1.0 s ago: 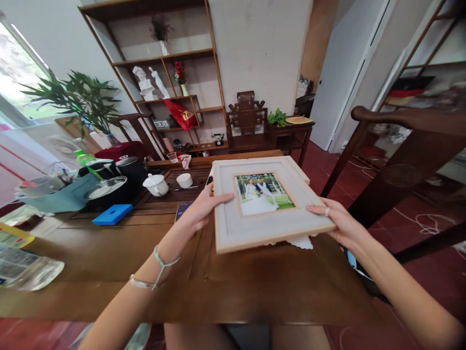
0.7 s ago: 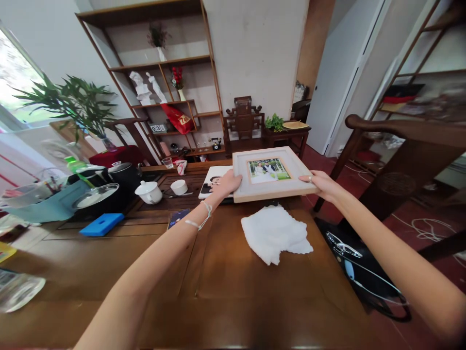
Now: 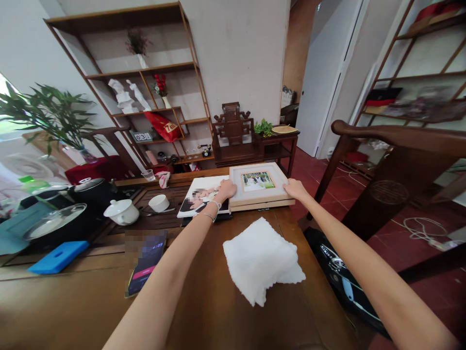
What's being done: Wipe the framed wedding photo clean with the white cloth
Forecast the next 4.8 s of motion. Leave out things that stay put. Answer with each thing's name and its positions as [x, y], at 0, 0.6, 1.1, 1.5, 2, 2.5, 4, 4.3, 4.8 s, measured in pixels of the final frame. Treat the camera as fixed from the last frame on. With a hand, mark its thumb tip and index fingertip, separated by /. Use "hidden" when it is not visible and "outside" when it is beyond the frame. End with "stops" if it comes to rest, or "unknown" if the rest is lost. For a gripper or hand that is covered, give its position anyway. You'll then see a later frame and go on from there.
close-up wedding portrait panel: [205, 195] [205, 195] [205, 195] [204, 196] [199, 189] hidden [232, 280] [233, 274] [236, 273]
white cloth: [261, 259] [261, 259] [253, 250] [253, 257] [252, 254] [252, 252] [262, 239] stops
left hand: [235, 187]/[233, 186] [202, 203]/[203, 199] [196, 213]/[197, 211] [202, 200]/[198, 202] [189, 195]/[188, 190] unknown
right hand: [279, 185]/[282, 182] [281, 278]/[262, 238] [266, 272]/[242, 251] [268, 281]/[241, 255] [267, 280]/[243, 258] [268, 271]/[244, 258] [272, 260]/[254, 243] [271, 259]/[253, 242] [268, 258]/[252, 242]

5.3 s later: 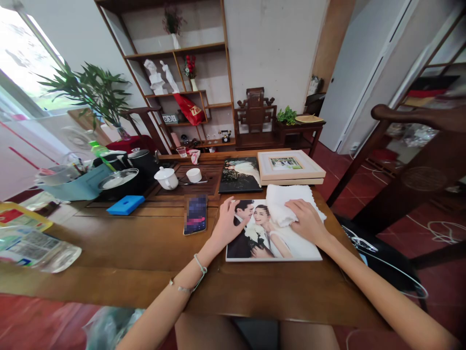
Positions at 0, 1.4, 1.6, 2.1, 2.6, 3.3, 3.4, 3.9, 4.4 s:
white cloth: [292, 206] [290, 212] [266, 229] [287, 226] [299, 217] [308, 235] [308, 231] [284, 220] [271, 244]
left hand: [248, 218]/[242, 203] [240, 214]/[245, 204] stops
right hand: [295, 218]/[283, 206] [285, 229]/[273, 210] [273, 248]/[254, 230] [275, 240]/[270, 222] [283, 230]/[281, 214] [289, 240]/[286, 234] [294, 239]/[291, 234] [283, 236]/[269, 222] [276, 257]/[266, 249]

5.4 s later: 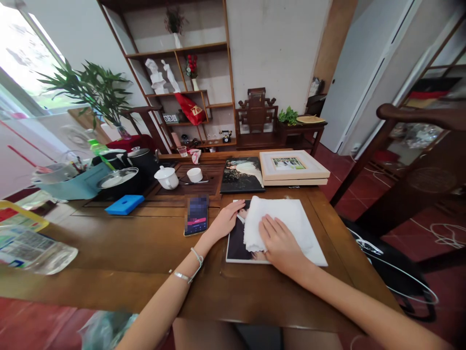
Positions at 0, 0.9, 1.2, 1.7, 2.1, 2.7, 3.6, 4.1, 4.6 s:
white cloth: [275, 226] [272, 224] [273, 206] [268, 211] [299, 202] [288, 208] [301, 212] [269, 224] [275, 227]
right hand: [265, 242]/[258, 225] [268, 242]/[256, 224] [270, 221]/[259, 209] [272, 227]/[255, 215] [295, 214]/[284, 200] [287, 225]/[274, 212] [288, 226]/[280, 203] [277, 248]/[255, 225] [275, 250]/[257, 226]

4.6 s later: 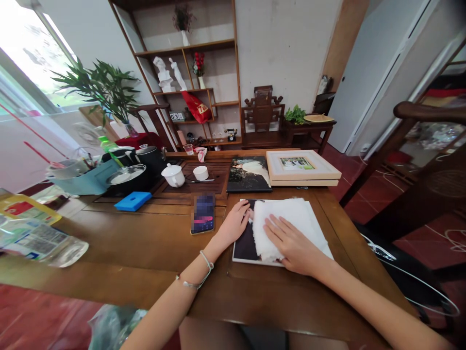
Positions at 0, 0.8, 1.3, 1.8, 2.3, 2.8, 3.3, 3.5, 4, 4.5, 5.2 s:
white cloth: [283, 228] [289, 226] [295, 216] [286, 220] [289, 219] [279, 226] [292, 218] [287, 220] stops
right hand: [284, 252]/[265, 227] [288, 248]/[269, 225] [289, 235]/[275, 214] [289, 244]/[267, 222] [289, 241]/[269, 220] [286, 248]/[265, 229] [290, 239]/[272, 219] [289, 243]/[270, 222] stops

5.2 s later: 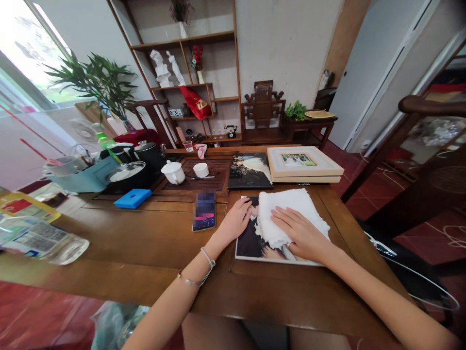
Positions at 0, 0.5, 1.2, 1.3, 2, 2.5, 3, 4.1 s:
white cloth: [291, 217] [290, 217] [290, 217] [289, 217] [284, 224] [290, 225] [316, 214] [268, 258]
right hand: [292, 239]/[271, 219] [291, 238]/[270, 219] [291, 239]/[270, 219] [292, 239]/[270, 219] [296, 245]/[269, 230] [292, 248]/[273, 230] [302, 227]/[294, 218] [280, 286]/[269, 275]

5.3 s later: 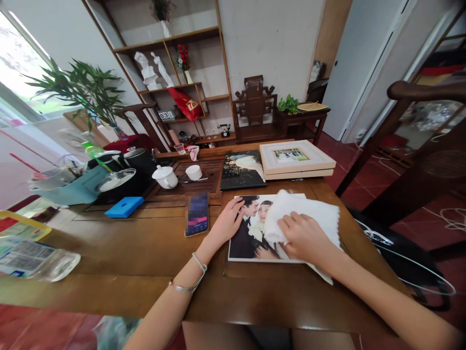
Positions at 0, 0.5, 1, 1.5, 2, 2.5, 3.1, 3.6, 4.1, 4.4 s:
white cloth: [304, 223] [290, 204] [264, 222] [270, 214] [277, 210] [272, 211] [270, 210] [269, 224] [291, 202] [269, 220]
right hand: [288, 237]/[285, 233] [293, 221]/[279, 210] [283, 242]/[261, 229] [276, 238]/[257, 222] [275, 229]/[261, 214] [278, 228]/[259, 214] [276, 227]/[258, 216] [274, 246]/[262, 239] [284, 219]/[275, 214] [275, 241]/[263, 234]

